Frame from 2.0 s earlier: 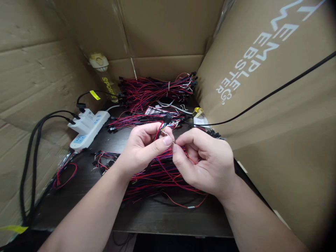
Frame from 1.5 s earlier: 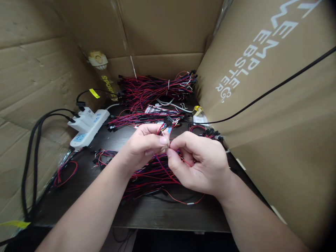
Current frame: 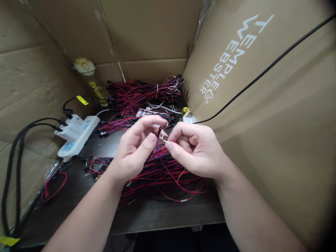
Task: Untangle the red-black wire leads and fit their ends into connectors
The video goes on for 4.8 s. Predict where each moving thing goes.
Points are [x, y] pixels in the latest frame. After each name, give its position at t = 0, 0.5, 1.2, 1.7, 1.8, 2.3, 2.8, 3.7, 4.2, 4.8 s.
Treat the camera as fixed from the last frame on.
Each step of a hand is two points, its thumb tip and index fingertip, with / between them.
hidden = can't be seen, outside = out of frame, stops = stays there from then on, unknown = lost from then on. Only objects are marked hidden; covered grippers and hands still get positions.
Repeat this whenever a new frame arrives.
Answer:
red-black wire harness with black connectors: [159, 139] [160, 132] [158, 135] [158, 132] [157, 132] [157, 131] [158, 131] [156, 130] [153, 128] [152, 130]
left hand: [156, 135]/[167, 126] [161, 130]/[161, 144] [166, 137]/[155, 151] [168, 136]/[153, 149] [168, 135]/[156, 148] [171, 137]/[157, 148] [171, 137]/[160, 149] [162, 131]/[154, 146] [160, 131]/[159, 146] [163, 133]/[158, 146]
right hand: [167, 148]/[172, 151] [166, 146]/[173, 148] [167, 148]/[171, 149] [167, 145]/[173, 146] [168, 144]/[172, 147] [168, 142]/[173, 147] stops

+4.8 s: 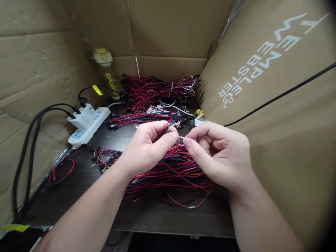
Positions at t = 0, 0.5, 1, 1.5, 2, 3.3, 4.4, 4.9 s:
red-black wire harness with black connectors: [169, 127] [169, 128] [167, 127] [167, 128] [167, 127] [164, 128] [164, 126] [162, 129]
left hand: [181, 132]/[173, 144] [181, 133]/[175, 143] [178, 133]/[171, 143] [177, 135]/[170, 143] [176, 133]/[170, 145] [175, 133]/[171, 143] [169, 132]/[169, 139] [187, 149]/[185, 141]
right hand: [184, 141]/[188, 146] [183, 140]/[187, 146] [183, 141]/[182, 144] [182, 141]/[182, 143] [181, 143]/[182, 144] [181, 141]/[180, 142] [180, 141]/[180, 143] [182, 147]/[184, 150]

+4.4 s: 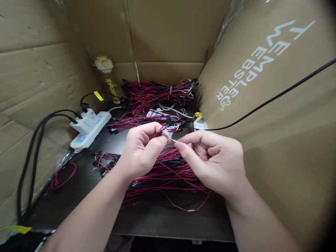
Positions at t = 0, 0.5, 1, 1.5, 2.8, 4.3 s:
red-black wire harness with black connectors: [162, 130] [159, 133] [158, 135] [158, 138] [162, 133] outside
left hand: [166, 136]/[167, 143] [185, 152]/[182, 145] [188, 157]/[182, 150] [186, 159]/[179, 154] [174, 141]/[181, 152] [157, 140]/[152, 151]
right hand: [178, 145]/[177, 147] [179, 150]/[181, 154] [183, 155]/[189, 168] [183, 160]/[193, 173] [184, 159]/[190, 172] unknown

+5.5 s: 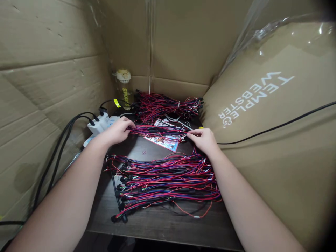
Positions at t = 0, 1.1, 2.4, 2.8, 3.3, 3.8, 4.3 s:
red-black wire harness with black connectors: [160, 199] [160, 199] [139, 203] [163, 172] [174, 140] [188, 99] [167, 145]
left hand: [130, 131]/[135, 129] [123, 125]/[132, 120] [122, 123]/[130, 120] [124, 124]/[131, 121] [148, 139]/[153, 138] [158, 139]/[166, 146] [159, 150]/[160, 149]

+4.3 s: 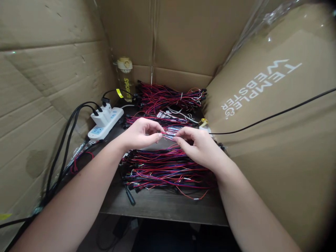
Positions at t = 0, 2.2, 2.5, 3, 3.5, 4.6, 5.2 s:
red-black wire harness with black connectors: [171, 135] [238, 126] [201, 123] [189, 126] [198, 125] [200, 122] [199, 122]
left hand: [165, 139]/[165, 138] [171, 141]/[176, 138] [175, 158]/[174, 158] [171, 151]/[172, 152] [153, 167]/[158, 164] [169, 146]/[166, 142] [169, 129]/[163, 130]
right hand: [174, 140]/[174, 142] [272, 103]/[252, 102] [208, 113]/[204, 113] [189, 119]/[182, 124] [205, 114]/[199, 120] [204, 115]/[194, 120] [202, 115]/[192, 124]

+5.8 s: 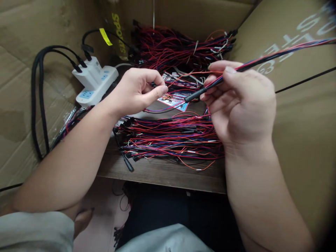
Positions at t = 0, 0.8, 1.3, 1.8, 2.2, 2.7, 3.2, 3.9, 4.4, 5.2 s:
red-black wire harness with black connectors: [215, 83] [212, 82] [198, 87] [191, 93] [189, 93] [190, 91] [189, 90] [185, 92] [181, 97] [183, 94]
left hand: [169, 90]/[163, 95] [173, 99]/[172, 104] [177, 93]/[171, 101] [173, 98]/[159, 102] [174, 104]/[160, 108] [171, 97]/[173, 100] [173, 84]/[173, 101] [178, 98]/[169, 106] [172, 92]/[168, 108] [177, 84]/[158, 108]
right hand: [225, 65]/[212, 69] [210, 68]/[201, 76] [180, 87]/[173, 93] [177, 93]/[185, 114] [174, 102]/[170, 101] [179, 95]/[172, 95] [178, 93]/[171, 94] [176, 93]/[172, 94] [178, 94]/[176, 100] [181, 91]/[174, 94]

